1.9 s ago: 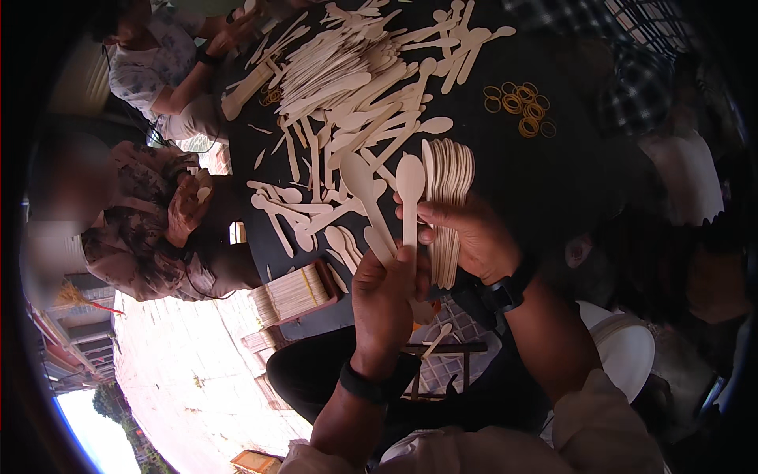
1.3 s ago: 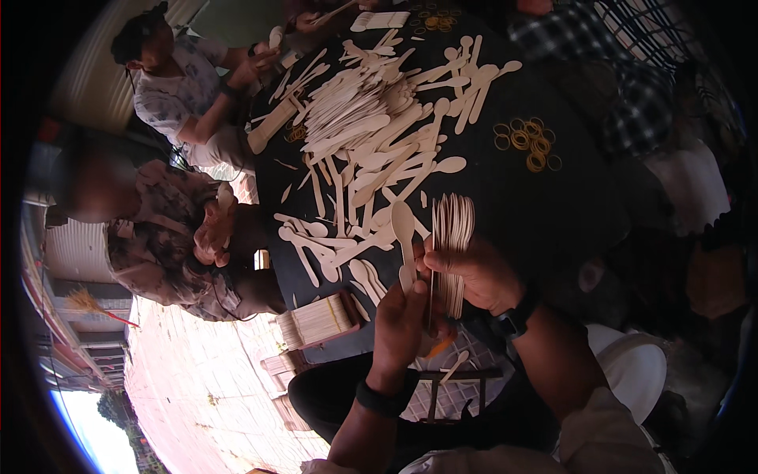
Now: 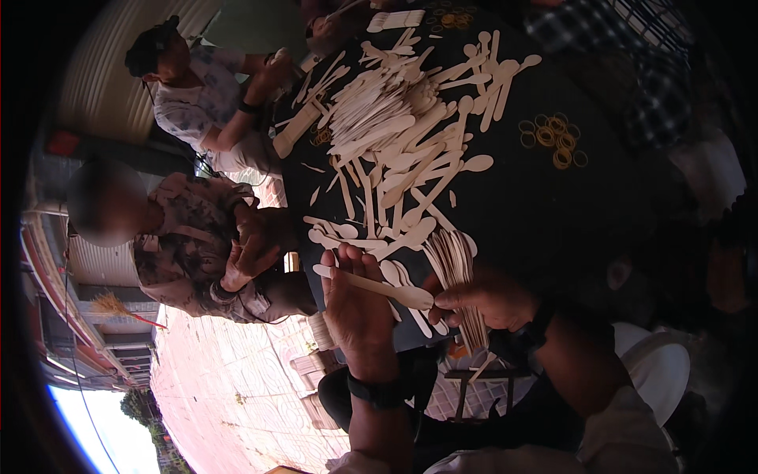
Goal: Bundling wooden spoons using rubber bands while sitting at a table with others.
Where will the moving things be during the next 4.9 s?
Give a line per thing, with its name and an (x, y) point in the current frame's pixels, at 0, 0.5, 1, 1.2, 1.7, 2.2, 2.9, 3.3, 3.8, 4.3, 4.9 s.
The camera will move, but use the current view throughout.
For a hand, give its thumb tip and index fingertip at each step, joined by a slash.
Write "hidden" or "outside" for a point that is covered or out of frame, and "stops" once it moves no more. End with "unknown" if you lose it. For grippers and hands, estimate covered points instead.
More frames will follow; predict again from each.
stack of wooden spoons: (459, 288) (493, 236) (501, 228) (501, 227) (488, 235) (470, 248) (458, 270) (453, 289) (460, 276) (509, 220) (532, 217)
wooden spoon: (377, 288) (417, 274) (448, 273) (450, 270) (452, 266) (450, 258) hidden hidden hidden hidden hidden
left hand: (338, 270)/(336, 254) (362, 307)/(381, 299) (424, 323)/(433, 310) (429, 321)/(438, 310) (441, 317)/(441, 310) (445, 297)/(442, 290) (459, 271)/(428, 216) (459, 279)/(455, 231) (464, 244)/(460, 209) (419, 201)/(404, 175) (426, 188)/(416, 161)
right hand: (443, 296)/(432, 289) (471, 241)/(470, 232) (480, 233)/(477, 222) (479, 232)/(477, 221) (469, 243)/(462, 227) (454, 250)/(442, 241) (442, 280)/(436, 273) (438, 310)/(427, 285) (443, 291)/(435, 279) (500, 204)/(490, 210) (522, 203)/(512, 211)

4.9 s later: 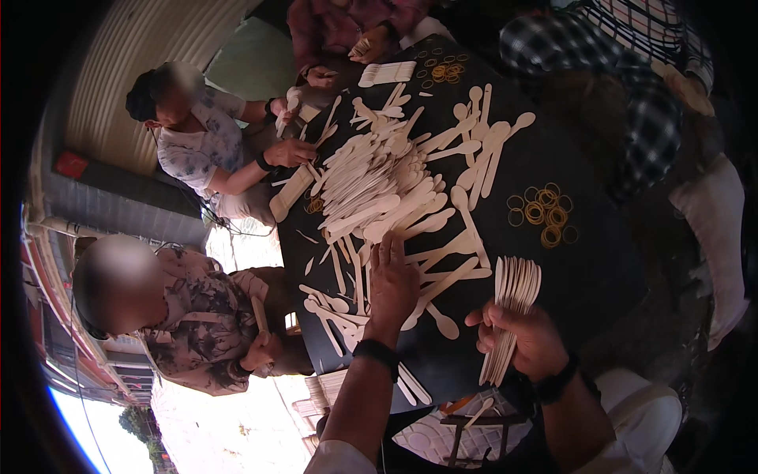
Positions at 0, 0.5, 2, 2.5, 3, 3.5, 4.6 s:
stack of wooden spoons: (509, 318) (522, 312) (497, 314) (479, 316) (477, 314) (443, 325) (505, 304)
wooden spoon: hidden hidden (399, 267) (448, 296) (407, 319) (418, 355) hidden
left hand: (414, 265)/(404, 238) (408, 287)/(407, 272) (401, 290)/(398, 284) (452, 322)/(448, 314) (410, 314)/(428, 311) (422, 353)/(425, 322) (424, 323)/(419, 317)
right hand: (500, 306)/(490, 311) (513, 300)/(502, 302) (478, 308)/(473, 301) (458, 312)/(457, 299) (454, 320)/(451, 303) (457, 332)/(449, 316) (490, 298)/(478, 284)

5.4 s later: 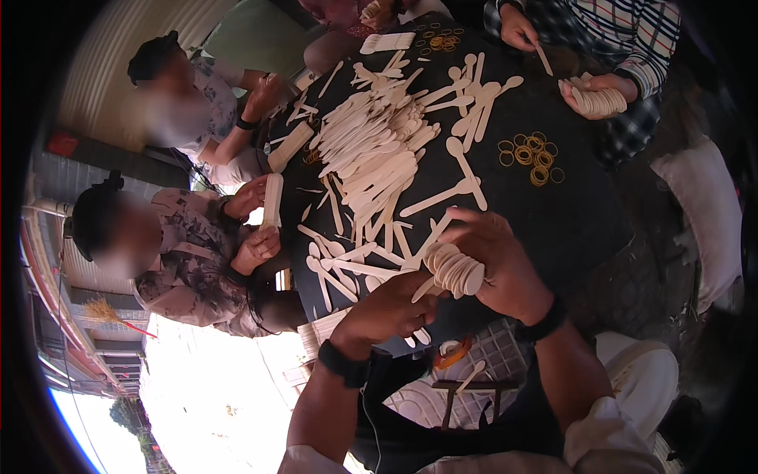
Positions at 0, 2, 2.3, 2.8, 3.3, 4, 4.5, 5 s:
stack of wooden spoons: (454, 270) (420, 470) (419, 466) (442, 446) (490, 410) (458, 403) (446, 459) (445, 461)
few overlapping wooden spoons: (402, 318) (402, 318) (402, 318) (402, 318) (393, 296) hidden hidden hidden
left hand: (434, 299)/(444, 292) outside/(404, 443) (418, 463)/(417, 440) (442, 427)/(445, 405) (424, 324)/(408, 313) (446, 427)/(441, 421) (437, 462)/(436, 427) (445, 465)/(445, 443)
right hand: (460, 273)/(451, 251) outside/(410, 448) (413, 468)/(412, 465) (436, 442)/(435, 437) (482, 406)/(479, 401) (444, 406)/(443, 393) (440, 462)/(434, 440) (439, 468)/(433, 452)

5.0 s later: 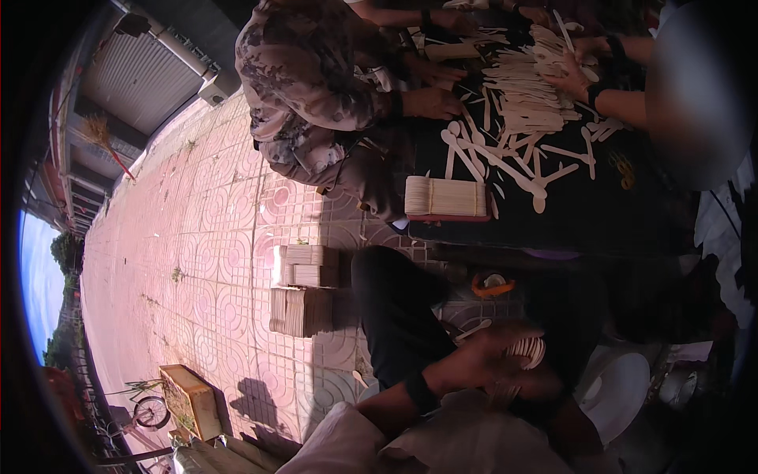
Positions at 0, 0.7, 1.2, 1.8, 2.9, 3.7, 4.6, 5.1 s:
stack of wooden spoons: (519, 361) (520, 358) (538, 326) (539, 323) (536, 325) (531, 324) (531, 324) (552, 319)
left hand: (526, 361)/(541, 330) (532, 352)/(542, 334) (544, 287)/(546, 271) (529, 249)/(534, 227) (511, 185)/(501, 179) (549, 223)/(544, 201) (516, 235)/(518, 227) (516, 235)/(521, 224)
right hand: (500, 376)/(494, 357) (503, 368)/(498, 339) (537, 321)/(524, 310) (537, 311)/(526, 308) (533, 317)/(520, 312) (529, 320)/(516, 311) (529, 322)/(517, 307) (548, 313)/(539, 305)

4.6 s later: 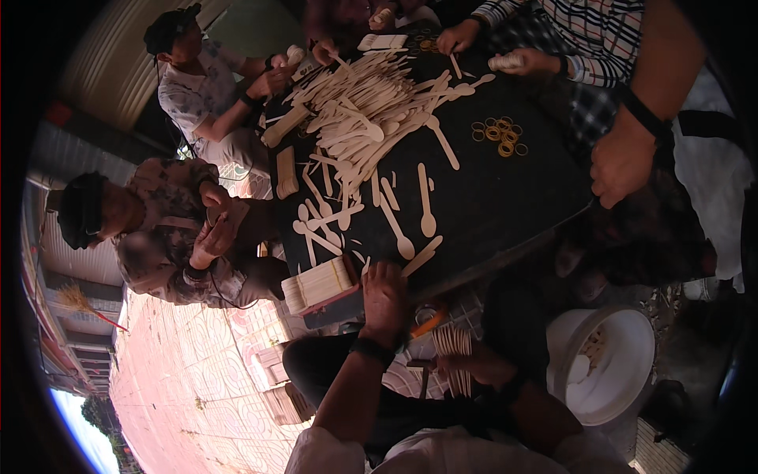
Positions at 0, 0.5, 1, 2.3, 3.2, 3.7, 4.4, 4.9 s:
stack of wooden spoons: (455, 360) (468, 352) (472, 356) (474, 354) (460, 368) (434, 413) (437, 392) (436, 397)
wooden spoon: (418, 260) (418, 260) (404, 222) (422, 210) (430, 354) (401, 377) (390, 404) (390, 392)
wooden spoon: (425, 200) (425, 200) (425, 200) (416, 208) (423, 351) (402, 424) (362, 407) (364, 397)
left hand: (405, 282)/(402, 273) (406, 280)/(405, 268) (401, 231)/(386, 230) (406, 229)/(401, 224) (437, 366)/(439, 356) (421, 410)/(436, 385) (401, 403)/(398, 390) (399, 391)/(392, 375)
right hand: (446, 362)/(436, 348) (457, 352)/(451, 342) (463, 352)/(455, 349) (465, 352)/(457, 346) (452, 361)/(446, 348) (441, 416)/(428, 395) (428, 408)/(425, 396) (420, 408)/(417, 391)

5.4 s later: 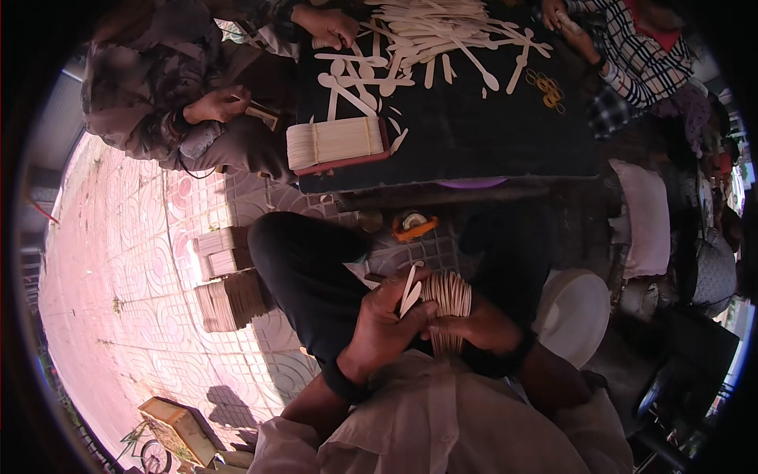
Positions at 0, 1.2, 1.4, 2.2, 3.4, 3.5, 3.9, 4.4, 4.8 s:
stack of wooden spoons: (447, 310) (473, 298) (468, 302) (460, 308) (452, 324) (451, 325) (448, 328) (443, 328) (441, 328)
wooden spoon: (410, 300) (418, 301) (413, 309) (425, 305) hidden hidden hidden hidden hidden
wooden spoon: (407, 288) (435, 305) (434, 308) hidden hidden hidden hidden hidden hidden
left hand: (435, 308)/(429, 274) (426, 322)/(432, 286) (428, 322)/(437, 290) (428, 317)/(429, 284) (448, 323)/(452, 280) (449, 323)/(452, 281) (454, 319)/(461, 283) (450, 311)/(455, 283) (455, 317)/(458, 285)
right hand: (435, 322)/(424, 298) (459, 304)/(458, 301) (454, 307)/(450, 303) (448, 314)/(435, 300) (442, 338)/(427, 323) (441, 337)/(427, 323) (436, 339)/(422, 325) (433, 336)/(419, 321) (433, 338)/(420, 328)

